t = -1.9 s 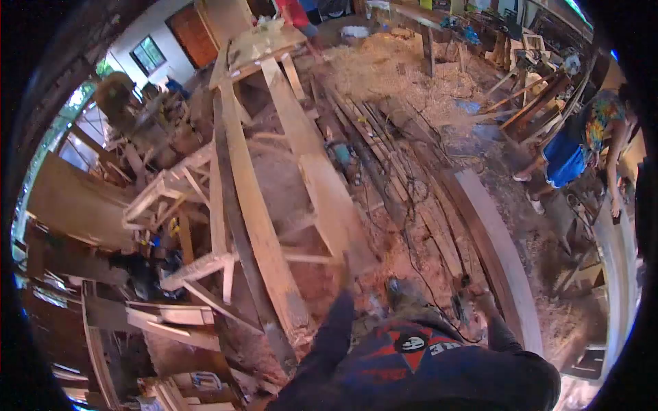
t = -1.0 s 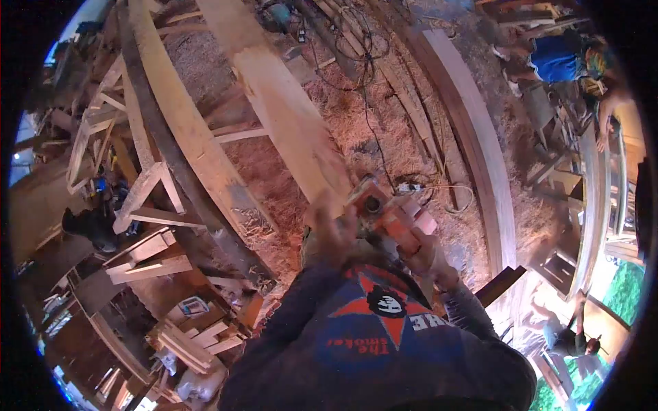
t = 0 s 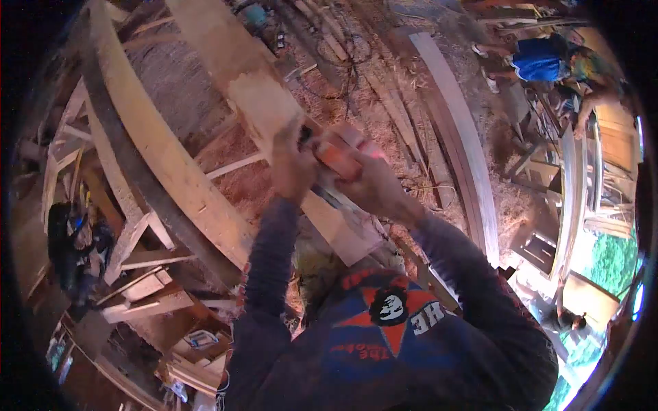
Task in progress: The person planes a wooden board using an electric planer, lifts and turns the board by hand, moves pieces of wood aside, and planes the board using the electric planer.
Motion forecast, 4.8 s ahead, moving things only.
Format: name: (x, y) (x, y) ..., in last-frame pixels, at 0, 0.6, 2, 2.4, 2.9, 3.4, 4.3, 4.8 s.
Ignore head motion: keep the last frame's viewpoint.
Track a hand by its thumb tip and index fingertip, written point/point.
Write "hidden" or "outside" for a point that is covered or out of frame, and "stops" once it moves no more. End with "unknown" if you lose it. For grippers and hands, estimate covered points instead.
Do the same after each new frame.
orange electric planer: (334, 164) (357, 195) (296, 119) (277, 103) (393, 255) (328, 164) (385, 265) (318, 192)
left hand: (311, 141)/(305, 118) (338, 165)/(331, 150) (276, 101)/(273, 82) (248, 60)/(245, 51) (376, 247)/(371, 227) (304, 142)/(296, 119) (367, 254)/(362, 237) (297, 169)/(284, 149)
right hand: (331, 181)/(332, 147) (348, 209)/(352, 170) (280, 129)/(286, 101) (253, 80)/(253, 80) (392, 283)/(395, 263) (322, 176)/(325, 152) (382, 290)/(385, 267) (302, 210)/(305, 181)

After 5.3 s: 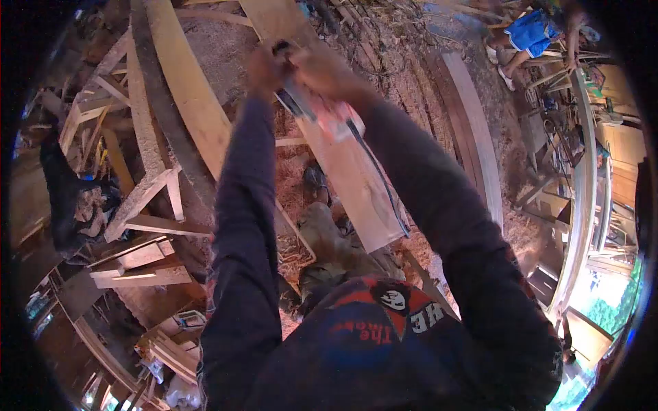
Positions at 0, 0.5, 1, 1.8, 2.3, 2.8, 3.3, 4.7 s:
orange electric planer: (311, 98) (392, 260) (320, 128) (392, 261) (329, 148) (329, 147) (381, 236) (371, 196)
left hand: (295, 57)/(286, 42) (378, 245)/(371, 222) (297, 102)/(300, 88) (378, 251)/(375, 233) (313, 127)/(307, 108) (308, 109)/(306, 100) (365, 218)/(357, 193) (351, 174)/(349, 150)
right hand: (302, 78)/(296, 69) (384, 280)/(386, 260) (307, 128)/(313, 105) (389, 291)/(395, 271) (313, 156)/(316, 125) (318, 141)/(316, 121) (372, 260)/(377, 227) (364, 216)/(371, 184)

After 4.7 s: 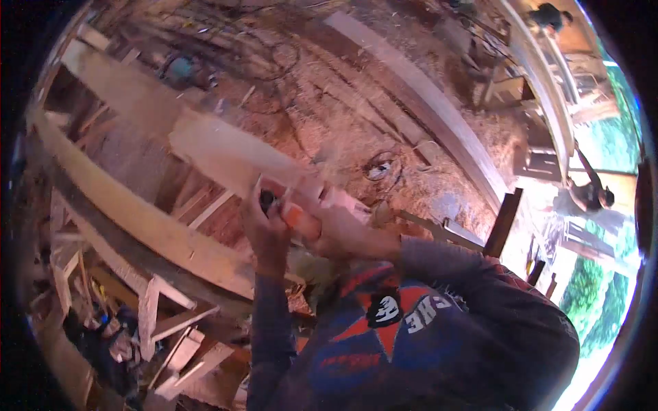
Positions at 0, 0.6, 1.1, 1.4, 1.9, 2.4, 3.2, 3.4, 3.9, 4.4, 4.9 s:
orange electric planer: (303, 214) (252, 188) (339, 245) (244, 207) (358, 262) (295, 221) (361, 240) (305, 213) (285, 200) (336, 226) (220, 162)
left hand: (275, 205)/(259, 186) (216, 166)/(207, 156) (318, 239)/(295, 226) (212, 184)/(204, 174) (332, 255)/(309, 241) (246, 203)/(236, 196) (337, 236)/(319, 219) (278, 198)/(259, 182) (244, 174)/(236, 163) (313, 216)/(294, 201) (178, 141)/(173, 133)
right hand: (306, 237)/(297, 203) (237, 187)/(231, 177) (346, 271)/(335, 233) (235, 208)/(223, 194) (363, 267)/(351, 257) (281, 205)/(261, 199) (373, 259)/(367, 242) (306, 228)/(299, 213) (270, 197)/(255, 184) (341, 252)/(327, 217) (196, 154)/(195, 148)

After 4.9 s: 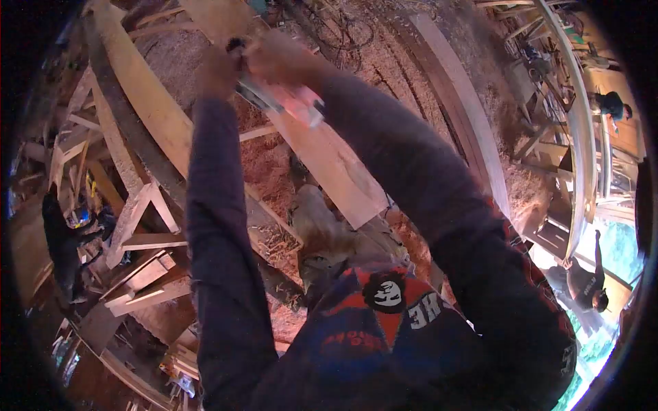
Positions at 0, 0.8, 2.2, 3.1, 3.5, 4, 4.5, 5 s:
orange electric planer: (273, 87) (358, 120) (289, 74) (304, 120) (334, 173) (293, 145) (313, 150) (349, 165)
left hand: (242, 52)/(240, 43) (337, 99)/(333, 80) (261, 45)/(259, 36) (273, 86)/(271, 71) (312, 151)/(301, 127) (272, 130)/(262, 109) (282, 121)/(270, 106) (329, 150)/(318, 123)
right hand: (254, 70)/(256, 64) (349, 122)/(348, 105) (279, 62)/(279, 55) (293, 110)/(291, 97) (327, 182)/(320, 157) (277, 157)/(272, 132) (309, 148)/(300, 131) (340, 189)/(342, 168)

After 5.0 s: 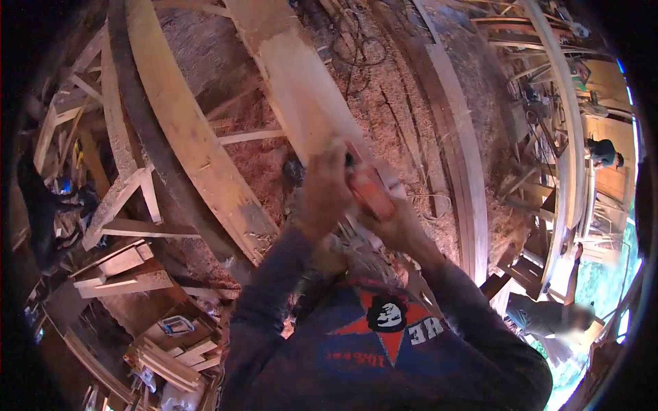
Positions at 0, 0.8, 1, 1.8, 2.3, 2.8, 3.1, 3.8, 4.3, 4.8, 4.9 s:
orange electric planer: (370, 190) (417, 249) (404, 208) (409, 244) (330, 124) (384, 213) (394, 223) (381, 87) (467, 212) (463, 195) (462, 190)
long, partly planed wooden board: (295, 74) (295, 74) (295, 74) (295, 74) (295, 74) (295, 74) (295, 74) (295, 74) (277, 38) (373, 16) (383, 4)
left hand: (351, 172)/(346, 143) (399, 233)/(398, 209) (387, 185)/(384, 158) (390, 225)/(384, 200) (309, 81)/(307, 68) (367, 191)/(362, 169) (372, 213)/(366, 186) (302, 164)/(287, 150) (356, 216)/(353, 205) (499, 302)/(499, 206) (546, 351)/(556, 213)
right hand: (358, 212)/(362, 191) (409, 270)/(408, 247) (397, 223)/(396, 196) (401, 268)/(401, 240) (326, 112)/(327, 102) (382, 222)/(384, 193) (392, 255)/(391, 214) (401, 97)/(389, 68) (467, 202)/(465, 192) (465, 196)/(463, 188) (465, 192)/(463, 184)

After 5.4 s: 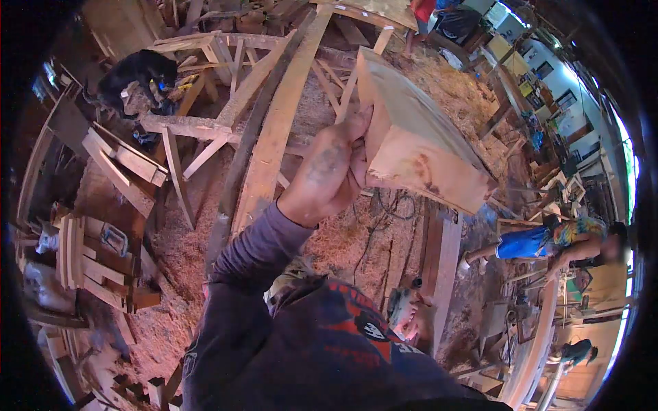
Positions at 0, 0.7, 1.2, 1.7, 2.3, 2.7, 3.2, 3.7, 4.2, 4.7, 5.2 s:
orange electric planer: (407, 310) (397, 311) (398, 331) (397, 319) (389, 315) (387, 319) (390, 329) (388, 331) (397, 339) (428, 298) (447, 251)
long, partly planed wooden board: (411, 128) (348, 141) (348, 149) (358, 142) (356, 150) (344, 169) (344, 173) (338, 167) (329, 144) (308, 157) (308, 157)
left hand: (364, 114)/(393, 111) (330, 175)/(349, 175) (330, 256)/(317, 247) (337, 263)/(315, 248) (339, 267)/(321, 241) (328, 255)/(311, 236) (342, 263)/(312, 241) (335, 253)/(325, 229) (293, 239)/(293, 228) (294, 238)/(294, 233) (356, 134)/(349, 119)
right hand: (412, 297)/(413, 293) (402, 306)/(402, 304) (401, 322)/(401, 321) (399, 315)/(399, 315) (393, 312)/(393, 309) (389, 322)/(392, 318) (392, 331)/(395, 327) (392, 330)/(394, 323) (399, 338)/(401, 336) (430, 295)/(433, 287) (449, 248)/(447, 244)

